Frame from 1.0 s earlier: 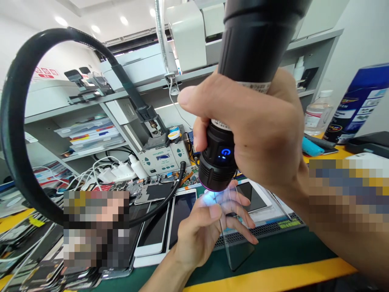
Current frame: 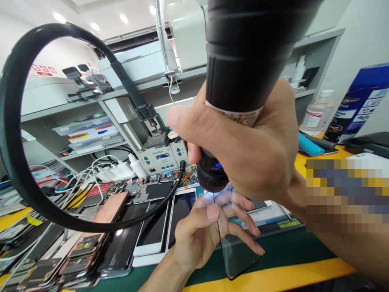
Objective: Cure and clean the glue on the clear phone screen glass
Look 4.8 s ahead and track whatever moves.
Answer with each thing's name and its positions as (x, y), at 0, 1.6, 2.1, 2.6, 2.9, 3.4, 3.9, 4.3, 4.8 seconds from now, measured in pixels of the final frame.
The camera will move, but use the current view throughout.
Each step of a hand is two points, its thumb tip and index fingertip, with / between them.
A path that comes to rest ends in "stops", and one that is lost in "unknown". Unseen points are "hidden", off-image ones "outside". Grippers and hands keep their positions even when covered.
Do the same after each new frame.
black UV flashlight: (236, 99) (250, 92) (253, 87) (260, 81) (243, 92) (223, 105) (225, 98) (207, 104) (205, 106)
clear phone screen glass: (236, 232) (230, 224) (227, 225) (197, 189) (180, 175) (178, 178) (184, 176) (172, 179) (170, 178)
left hand: (217, 211)/(255, 212) (215, 212)/(248, 197) (208, 215)/(250, 206) (175, 195)/(216, 171) (155, 191)/(200, 160) (151, 196)/(199, 165) (155, 180)/(160, 184) (153, 180)/(157, 184) (154, 179)/(156, 186)
right hand: (160, 117)/(217, 152) (210, 82)/(233, 129) (214, 66)/(235, 96) (223, 56)/(235, 92) unknown

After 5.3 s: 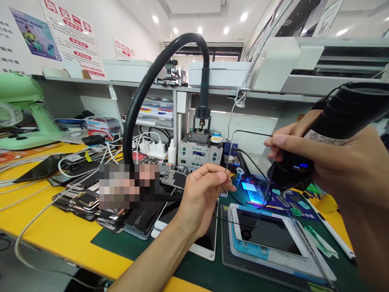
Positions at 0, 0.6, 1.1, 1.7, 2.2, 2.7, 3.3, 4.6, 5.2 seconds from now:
black UV flashlight: (324, 136) (324, 135) (323, 137) (323, 137) (323, 137) (307, 138) stops
clear phone screen glass: (246, 178) (246, 178) (246, 179) (246, 179) (246, 179) (243, 186) (242, 187) (241, 184) (241, 184)
right hand: (274, 138)/(290, 150) (271, 138)/(287, 148) (273, 138)/(289, 147) (273, 138)/(290, 150) (272, 137)/(291, 150) (267, 140)/(284, 149) (263, 141)/(280, 150) (263, 140)/(280, 149) (263, 139)/(279, 147)

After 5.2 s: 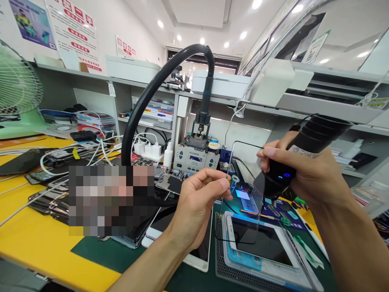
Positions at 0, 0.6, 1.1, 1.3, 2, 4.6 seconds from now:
black UV flashlight: (301, 152) (297, 154) (300, 154) (299, 155) (297, 155) (339, 189)
clear phone screen glass: (241, 192) (239, 195) (248, 199) (244, 198) (250, 205) (245, 211)
left hand: (229, 179)/(227, 182) (219, 169)/(230, 185) (232, 183)/(260, 197) (227, 175)/(257, 198) (246, 195)/(263, 194) (232, 183)/(266, 205)
right hand: (264, 150)/(278, 159) (264, 150)/(277, 160) (268, 148)/(280, 159) (265, 150)/(279, 161) (267, 148)/(279, 160) (372, 150)/(364, 174)

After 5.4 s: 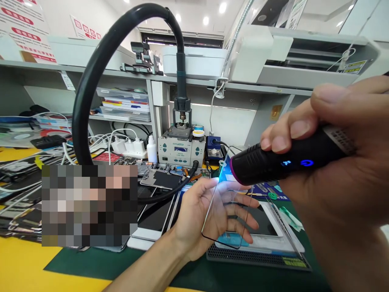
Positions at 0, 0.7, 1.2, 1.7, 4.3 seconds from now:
clear phone screen glass: (229, 199) (228, 201) (229, 201) (228, 201) (218, 189)
left hand: (213, 177)/(254, 189) (214, 173)/(252, 191) (215, 173)/(254, 191) (212, 174)/(253, 191) (207, 166)/(242, 182)
right hand: (333, 93)/(340, 124) (329, 95)/(330, 132) (332, 95)/(326, 131) (322, 94)/(323, 130) unknown

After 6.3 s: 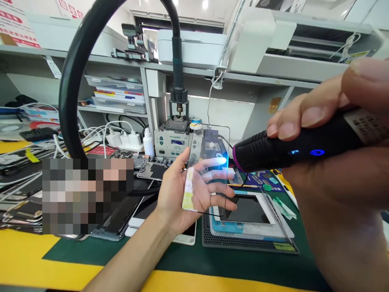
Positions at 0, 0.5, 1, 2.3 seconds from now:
black UV flashlight: hidden (350, 130) hidden (308, 179)
left hand: (191, 151)/(223, 162) (191, 150)/(233, 167) (193, 151)/(235, 170) (195, 152)/(220, 163)

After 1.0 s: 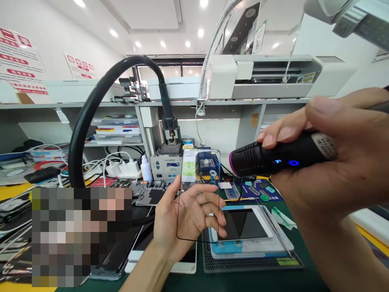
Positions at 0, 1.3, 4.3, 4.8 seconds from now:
black UV flashlight: hidden (289, 186) (72, 158) hidden
clear phone screen glass: (199, 195) (191, 189) hidden hidden
left hand: (182, 175)/(217, 189) (185, 174)/(209, 182) unknown

